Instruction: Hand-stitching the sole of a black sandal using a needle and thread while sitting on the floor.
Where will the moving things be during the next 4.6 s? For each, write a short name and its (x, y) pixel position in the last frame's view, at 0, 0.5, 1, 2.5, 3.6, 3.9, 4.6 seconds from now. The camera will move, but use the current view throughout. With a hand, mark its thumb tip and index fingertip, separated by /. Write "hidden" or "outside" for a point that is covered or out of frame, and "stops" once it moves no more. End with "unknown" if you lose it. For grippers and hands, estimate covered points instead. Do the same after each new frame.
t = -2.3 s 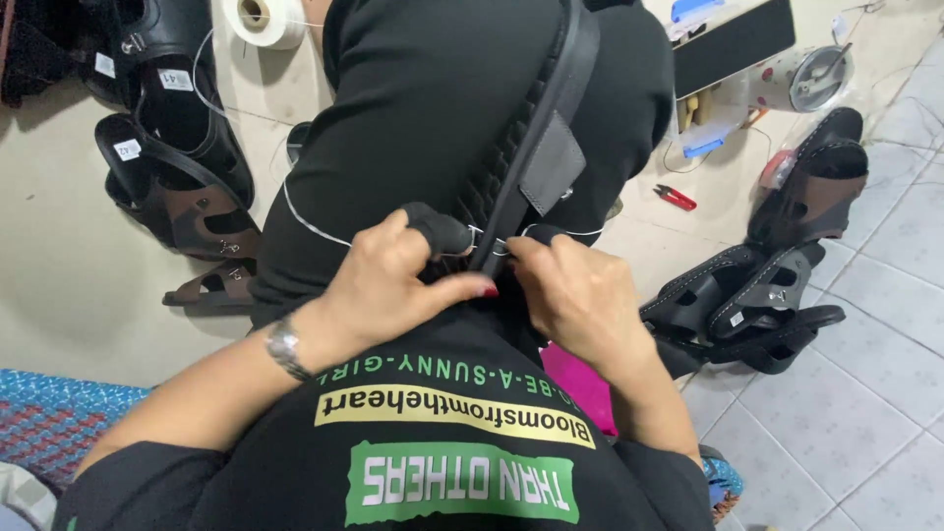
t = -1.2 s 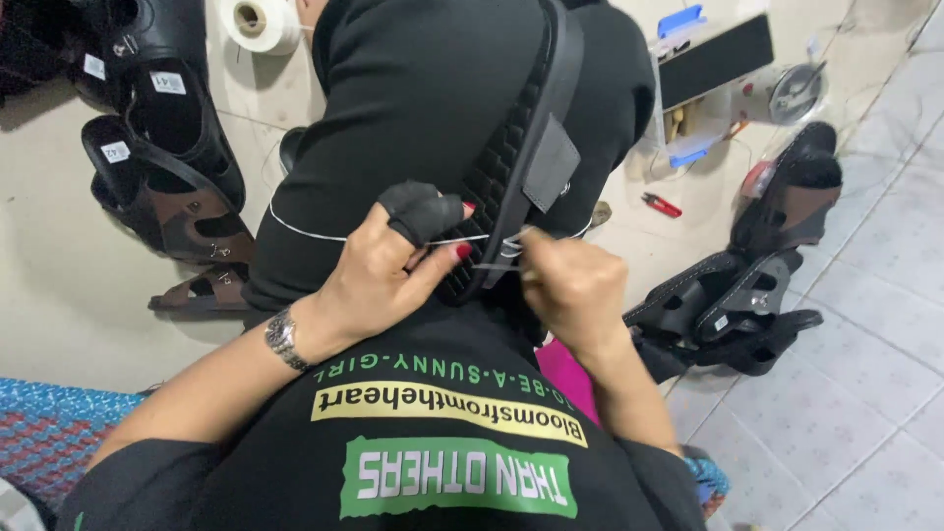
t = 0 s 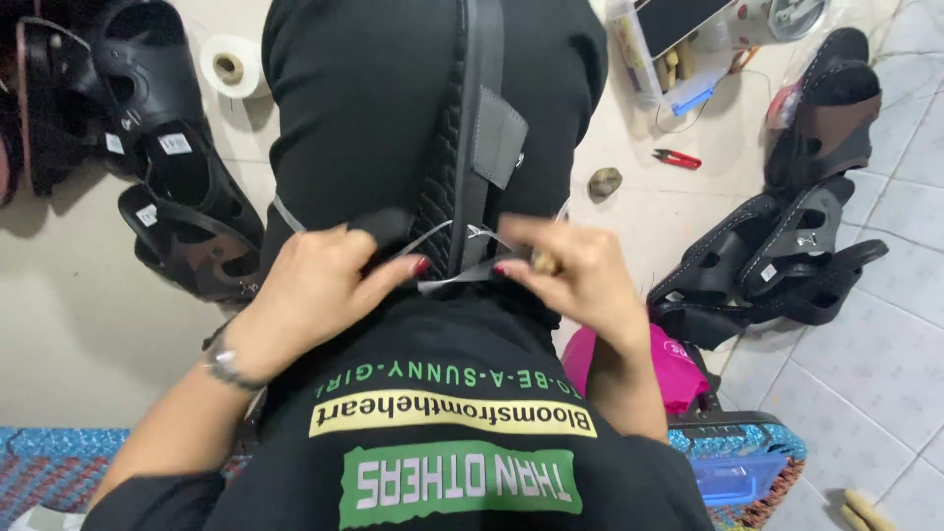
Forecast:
black sandal with grey strap: (472, 140) (472, 140) (472, 140) (472, 140) (461, 173) (470, 174) (476, 157)
wooden-handled stitching awl: (540, 261) (558, 193) (618, 173) (556, 292) (509, 268) (482, 272) (470, 255)
white stitching thread: (460, 227) (461, 215) (459, 209) (449, 280) (433, 273) (433, 273) (432, 247)
left hand: (417, 269)/(357, 268) (424, 277)/(382, 291) (474, 253)/(414, 141) (368, 284)/(333, 179) (420, 314)/(437, 183) (426, 319)/(443, 186) (426, 282)/(418, 253)
right hand: (505, 268)/(507, 233) (522, 177)/(531, 189) (586, 152)/(594, 126) (516, 297)/(511, 261) (508, 280)/(466, 248) (488, 284)/(456, 256) (476, 251)/(464, 238)

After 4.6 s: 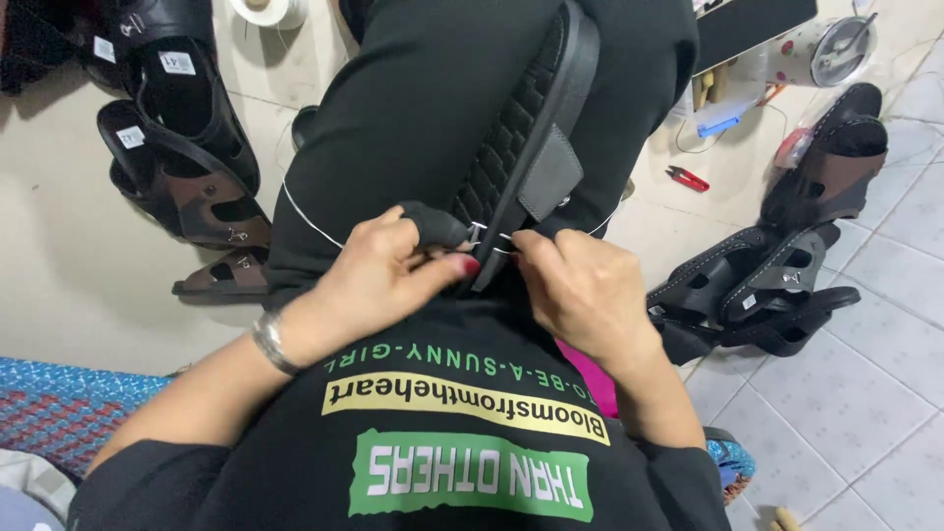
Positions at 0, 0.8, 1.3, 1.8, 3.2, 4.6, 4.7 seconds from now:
black sandal with grey strap: (531, 148) (541, 153) (532, 153) (495, 165) (495, 165) (529, 156) (529, 148)
wooden-handled stitching awl: (519, 252) (668, 329) (569, 313) hidden (579, 265) (532, 248) (537, 253)
white stitching thread: (479, 236) (493, 252) (494, 254) (472, 248) (508, 251) (494, 228) (488, 225)
left hand: (467, 272)/(464, 240) (499, 290)/(490, 178) (495, 303)/(488, 184) (231, 131)/(202, 64) (457, 268)/(492, 120) (477, 264)/(480, 231) (502, 288)/(480, 248)
right hand: (526, 249)/(516, 233) (614, 355)/(614, 351) (560, 322)/(558, 312) (899, 366)/(904, 366) (568, 278)/(545, 239) (538, 246)/(535, 232) (534, 247)/(521, 225)

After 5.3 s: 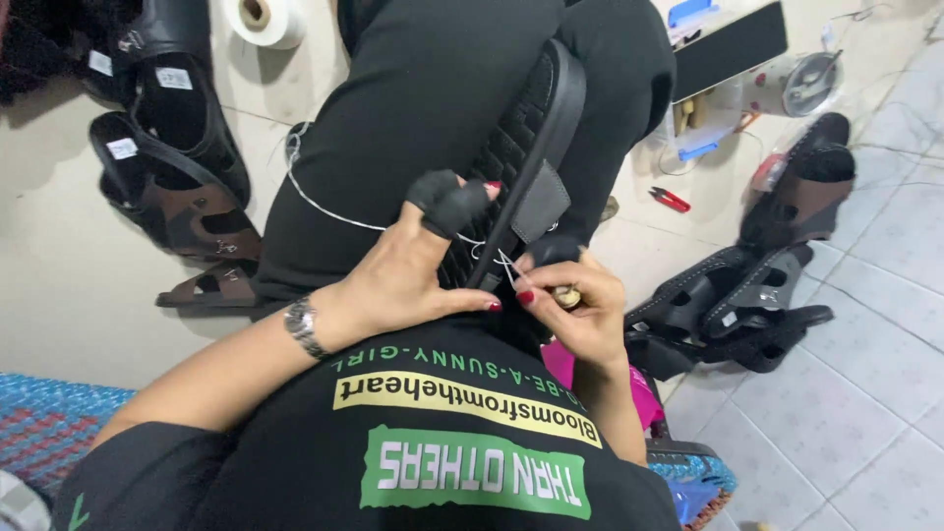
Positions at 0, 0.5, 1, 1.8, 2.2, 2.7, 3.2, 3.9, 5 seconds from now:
black sandal with grey strap: (524, 165) (548, 171) (522, 175) (522, 175) (522, 175) (525, 176) (524, 182) (524, 172) (513, 175)
wooden-handled stitching awl: (563, 295) (633, 298) (780, 331) (626, 246) (601, 275) (582, 260) (544, 255) hidden (670, 313)
white stitching thread: (494, 254) (509, 260) (494, 230) (517, 247) (502, 246) (502, 246) (495, 240) (506, 235) (501, 224)
left hand: (500, 304)/(491, 180) (513, 304)/(501, 200) (360, 154)/(319, 157) (477, 287)/(426, 294) (296, 116)/(258, 36) (482, 270)/(535, 147) (472, 228)/(449, 205) (504, 270)/(487, 170) (439, 216)/(445, 180)
right hand: (516, 293)/(519, 283) (594, 317)/(583, 284) (791, 289)/(785, 277) (592, 227)/(591, 236) (585, 288)/(575, 243) (571, 276)/(547, 227) (542, 272)/(541, 229) (626, 353)/(587, 283) (662, 254)/(700, 281)

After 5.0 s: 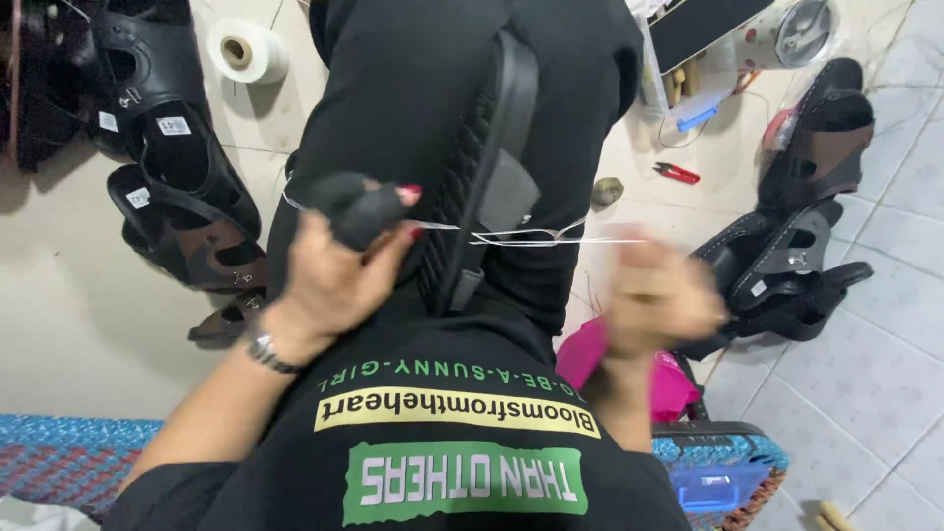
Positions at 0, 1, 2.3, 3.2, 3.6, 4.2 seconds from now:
wooden-handled stitching awl: (659, 299) (627, 203) (506, 239) (583, 286) (586, 273) (808, 255)
white stitching thread: (469, 232) (487, 241) (464, 240) (480, 229) (487, 233) (478, 221)
left hand: (404, 233)/(398, 198) (426, 308)/(378, 324) (422, 241)/(398, 212) (475, 282)/(436, 165) (485, 284)/(471, 172) (334, 188)/(327, 165)
right hand: (642, 238)/(686, 261) (594, 184)/(589, 195) (514, 250)/(513, 226) (528, 279)/(560, 255) (563, 277)/(545, 264) (813, 210)/(812, 203)

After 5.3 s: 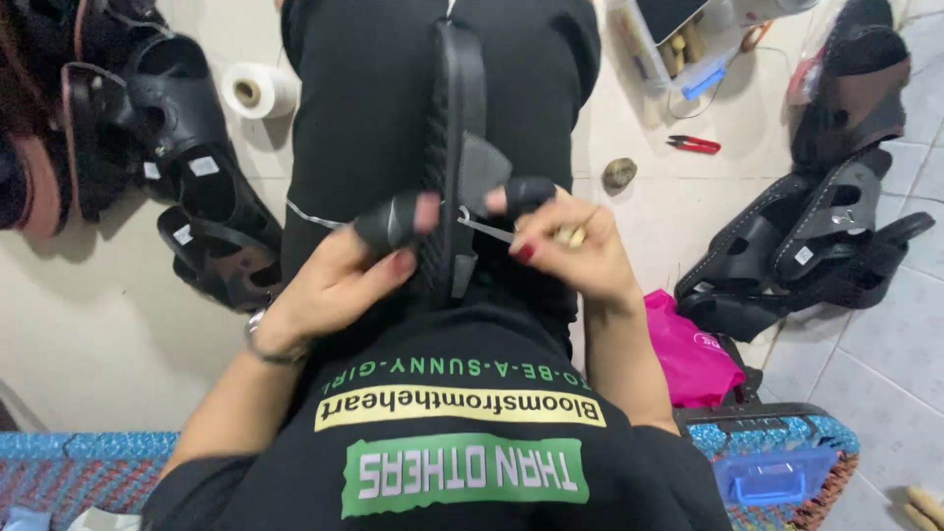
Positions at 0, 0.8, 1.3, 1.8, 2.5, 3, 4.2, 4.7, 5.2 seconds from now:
black sandal with grey strap: (460, 165) (465, 145) (452, 189) (452, 189) (450, 173) (451, 169) (441, 177) (465, 178) (469, 180)
wooden-handled stitching awl: (568, 236) (492, 177) (693, 185) (524, 222) (497, 222) (475, 228) (539, 255) (557, 230) (561, 229)
white stitching thread: (463, 217) (451, 217) (504, 191) (461, 229) (436, 228) (436, 228) (428, 225) (463, 223) (459, 212)
left hand: (415, 264)/(436, 228) (481, 295)/(430, 271) unknown
right hand: (509, 257)/(510, 250) (452, 175)/(466, 188) (661, 167)/(666, 165) (512, 237)/(467, 212) (507, 243)/(458, 203) (481, 243)/(452, 212) (526, 276)/(518, 252) (526, 254)/(520, 233) (545, 191)/(543, 198)

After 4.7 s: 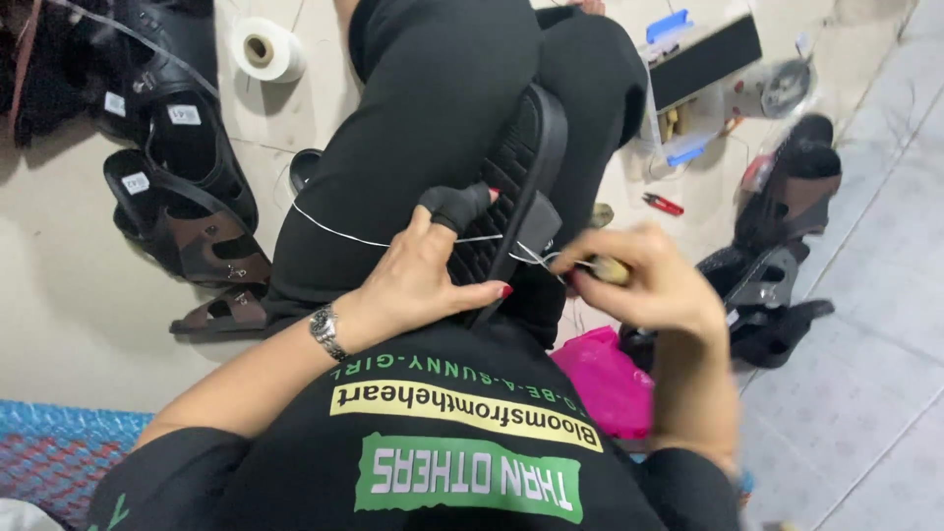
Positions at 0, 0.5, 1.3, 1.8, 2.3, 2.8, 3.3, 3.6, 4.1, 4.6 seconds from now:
wooden-handled stitching awl: (605, 268) (611, 269) (795, 330) (600, 282) (622, 210) (575, 262) (576, 254) (560, 255) (554, 259) (535, 243)
white stitching thread: (510, 243) (513, 234) (526, 226) (520, 241) (501, 249) (493, 257) (493, 257) (493, 257) (493, 257) (486, 246)
left hand: (506, 293)/(490, 188) (459, 241)/(458, 204) (381, 193)/(384, 177) (470, 290)/(457, 295) (439, 306)/(400, 332) (464, 292)/(500, 151) (484, 287)/(515, 154) (489, 290)/(515, 154) (489, 290)/(518, 162) (453, 268)/(445, 256)
right hand: (571, 286)/(566, 264) (600, 230)/(600, 237) (779, 277)/(771, 278) (563, 272)/(571, 250) (591, 190)/(596, 200) (566, 281)/(537, 241) (571, 274)/(531, 236) (577, 278)/(531, 240) (557, 286)/(520, 243) (541, 249)/(543, 220)

